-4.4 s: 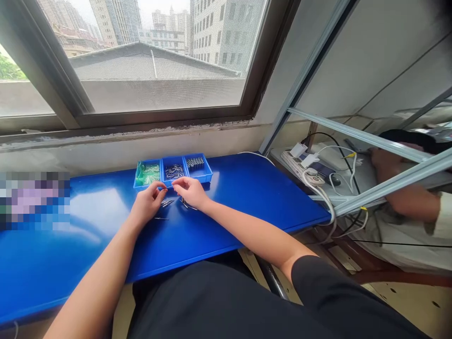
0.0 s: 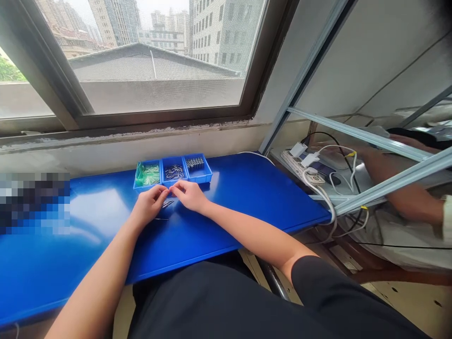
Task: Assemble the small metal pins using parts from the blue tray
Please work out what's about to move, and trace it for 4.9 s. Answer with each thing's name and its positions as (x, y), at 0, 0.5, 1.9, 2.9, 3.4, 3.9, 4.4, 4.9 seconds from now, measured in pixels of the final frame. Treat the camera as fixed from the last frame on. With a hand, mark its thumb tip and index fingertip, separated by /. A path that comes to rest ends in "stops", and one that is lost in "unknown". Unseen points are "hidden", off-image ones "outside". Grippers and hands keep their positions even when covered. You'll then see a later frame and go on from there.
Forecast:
right hand: (170, 189)/(172, 194) (168, 190)/(169, 192) (168, 187)/(170, 198) (171, 190)/(166, 183) (170, 189)/(171, 182) (169, 187)/(171, 187) (168, 188)/(171, 188) (172, 184)/(173, 184)

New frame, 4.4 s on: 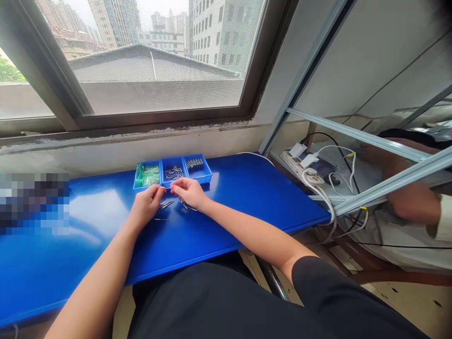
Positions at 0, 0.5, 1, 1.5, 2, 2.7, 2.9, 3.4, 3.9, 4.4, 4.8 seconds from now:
small metal pin: (168, 189) (169, 189) (170, 190) (179, 199) hidden hidden hidden hidden hidden hidden hidden
small metal pin: hidden hidden hidden hidden (173, 199) (171, 191) (170, 189) stops
right hand: (168, 188)/(171, 188) (171, 185)/(173, 184) (177, 192)/(170, 192) (184, 196)/(173, 196) (180, 198)/(171, 199) (175, 194)/(166, 193) (175, 189)/(169, 187) (170, 196)/(164, 190) (171, 191)/(169, 189) stops

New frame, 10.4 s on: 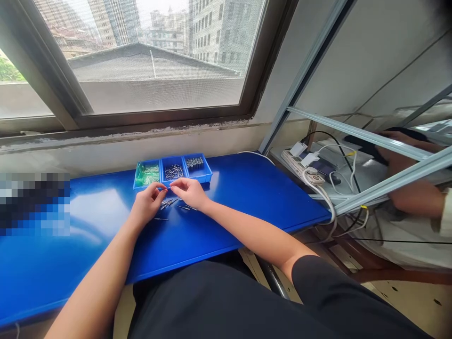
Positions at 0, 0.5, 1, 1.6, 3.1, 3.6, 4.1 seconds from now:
right hand: (171, 188)/(170, 187) (171, 189)/(169, 188) (171, 189)/(169, 188) (171, 188)/(170, 188) (170, 189)/(171, 189) (170, 186)/(172, 192) (170, 183)/(172, 198)

